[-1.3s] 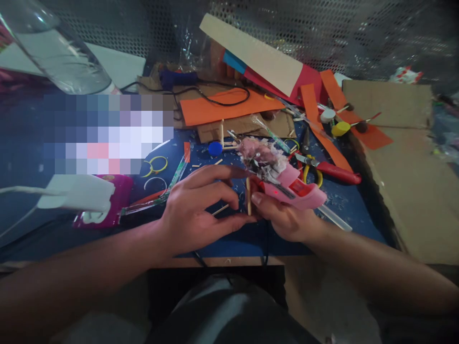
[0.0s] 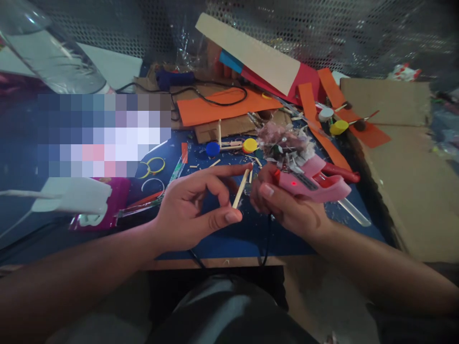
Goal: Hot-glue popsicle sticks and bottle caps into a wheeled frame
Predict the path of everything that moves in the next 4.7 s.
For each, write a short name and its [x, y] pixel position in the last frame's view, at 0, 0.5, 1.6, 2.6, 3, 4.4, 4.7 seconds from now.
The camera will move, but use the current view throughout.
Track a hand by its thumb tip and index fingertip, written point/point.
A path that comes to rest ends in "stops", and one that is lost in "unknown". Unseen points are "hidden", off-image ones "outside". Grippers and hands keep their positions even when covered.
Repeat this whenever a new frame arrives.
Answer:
pink hot glue gun: [301, 167] [294, 167] [296, 168] [289, 185] [289, 189] [284, 187] [284, 189]
thin wooden stick: [241, 189] [240, 192] [236, 182] [232, 197] [232, 201] [232, 203] [233, 204]
left hand: [249, 218]/[226, 213] [236, 204]/[236, 209] [235, 191]/[236, 194] [217, 202]/[224, 218] [224, 204]/[225, 222] [218, 212]/[218, 227] [222, 213]/[218, 226]
right hand: [257, 186]/[268, 199] [241, 191]/[243, 177] [242, 184]/[244, 182] [239, 198]/[239, 196] [238, 199]/[239, 201] [234, 199]/[234, 201] [233, 203]/[233, 204]

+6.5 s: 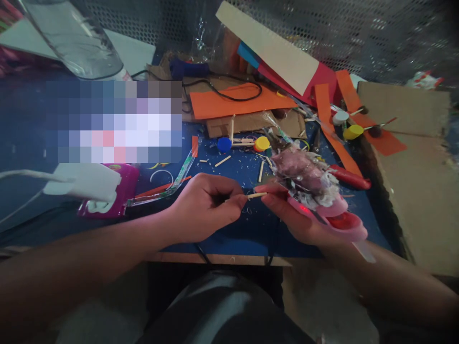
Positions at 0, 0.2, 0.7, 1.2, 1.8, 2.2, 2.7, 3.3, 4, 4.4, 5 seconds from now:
pink hot glue gun: [314, 189] [310, 191] [303, 200] [319, 181] [308, 186] [305, 185] [309, 179] [301, 183] [294, 188] [297, 186] [306, 186]
thin wooden stick: [254, 196] [254, 198] [255, 197] [256, 187] [267, 195] [265, 191] [268, 187] [264, 191] [265, 197] [266, 195] [266, 192]
left hand: [242, 201]/[228, 217] [251, 203]/[221, 219] [268, 191]/[224, 224] [251, 189]/[239, 210] [252, 199]/[247, 215] [249, 196]/[246, 214] [255, 194]/[251, 208] [254, 204]/[249, 218] [257, 209]/[247, 228] [262, 210]/[260, 230] [270, 211]/[261, 229]
right hand: [254, 195]/[250, 195] [254, 195]/[247, 196] [251, 205]/[256, 215] [261, 188]/[255, 182] [245, 200]/[256, 199] [248, 196]/[251, 191] [252, 193]/[264, 200] [258, 197]/[259, 205] [258, 202]/[258, 211] [257, 204]/[264, 220] [256, 203]/[267, 210]

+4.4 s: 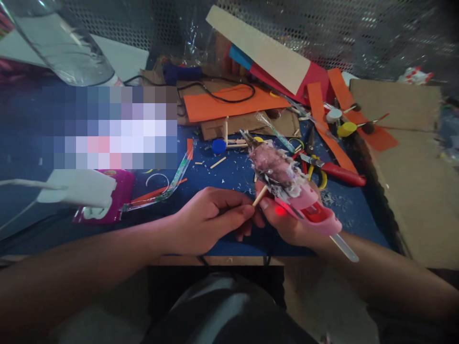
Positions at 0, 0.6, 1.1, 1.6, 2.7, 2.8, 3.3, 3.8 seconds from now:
pink hot glue gun: [290, 185] [296, 186] [303, 182] [305, 181] [298, 177] [298, 178] [297, 178] hidden
thin wooden stick: [260, 196] [258, 192] [257, 187] [256, 186] [252, 176] [256, 180] stops
left hand: [256, 211]/[254, 231] [262, 212]/[254, 230] [256, 207]/[253, 219] [253, 198]/[247, 223] [252, 188]/[244, 209] [253, 192]/[244, 212] [260, 190]/[253, 209] [264, 186]/[254, 210]
right hand: [251, 205]/[259, 221] [249, 204]/[260, 210] [246, 194]/[254, 208] [244, 194]/[255, 209] [248, 193]/[250, 187] [247, 192]/[251, 197] [252, 191]/[265, 202] unknown

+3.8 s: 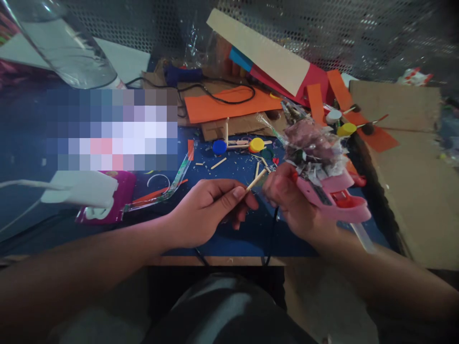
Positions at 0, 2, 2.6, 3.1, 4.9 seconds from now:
pink hot glue gun: hidden [319, 169] [319, 173] [309, 173] [304, 185]
thin wooden stick: [255, 181] [259, 187] [259, 189] [256, 192] [252, 196]
left hand: [264, 187]/[254, 210] [263, 197]/[246, 223] [254, 200]/[246, 226] [252, 197]/[243, 225] [262, 203]/[229, 227]

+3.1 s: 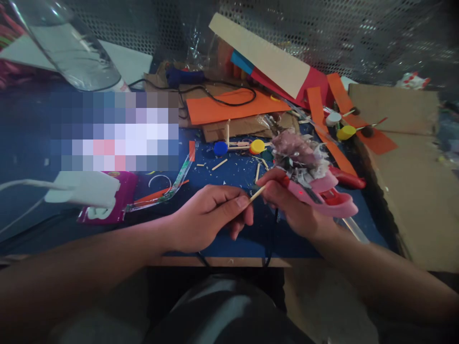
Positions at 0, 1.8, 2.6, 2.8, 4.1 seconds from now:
pink hot glue gun: [310, 175] [304, 186] [313, 178] [311, 179] [311, 171]
left hand: [253, 198]/[244, 226] [263, 204]/[230, 227] [257, 200]/[233, 224] [259, 200]/[237, 224] [253, 205]/[235, 228]
right hand: [266, 183]/[254, 185] [250, 193]/[246, 195] [265, 183]/[254, 184] [251, 197]/[255, 192] [266, 172]/[258, 178]

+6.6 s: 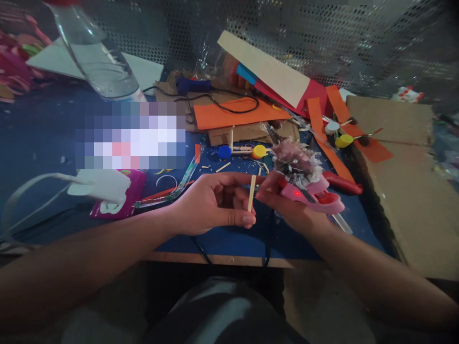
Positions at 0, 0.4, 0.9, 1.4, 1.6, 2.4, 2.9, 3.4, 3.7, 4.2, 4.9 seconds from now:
pink hot glue gun: [303, 177] [299, 176] [279, 170] [250, 188] [247, 191] [338, 172] [342, 179] [339, 187] [339, 187] [342, 190] [306, 167]
thin wooden stick: [252, 193] [239, 166] [216, 145] [205, 138] [205, 139] [250, 191] [250, 190] [251, 191] [250, 190] [251, 192] [253, 196]
thin wooden stick: hidden [223, 213] [223, 213] [223, 213] [222, 212] [258, 196] [259, 197] [258, 198] [258, 198] stops
left hand: [259, 228]/[266, 186] [252, 192]/[237, 148] [236, 168]/[211, 120] [229, 163]/[204, 114] [229, 170]/[207, 115] [258, 222]/[260, 175] [256, 222]/[260, 174] [255, 224]/[265, 173] [255, 222]/[264, 173] [255, 225]/[263, 176] [258, 226]/[264, 176]
right hand: [252, 192]/[259, 190] [264, 183]/[265, 183] [244, 193]/[259, 186] [238, 208]/[238, 201] [236, 208]/[239, 204] [262, 179]/[285, 183] [266, 179]/[282, 187] [262, 183]/[278, 189] [262, 184]/[278, 189] [262, 184]/[280, 189] [253, 190]/[276, 186]

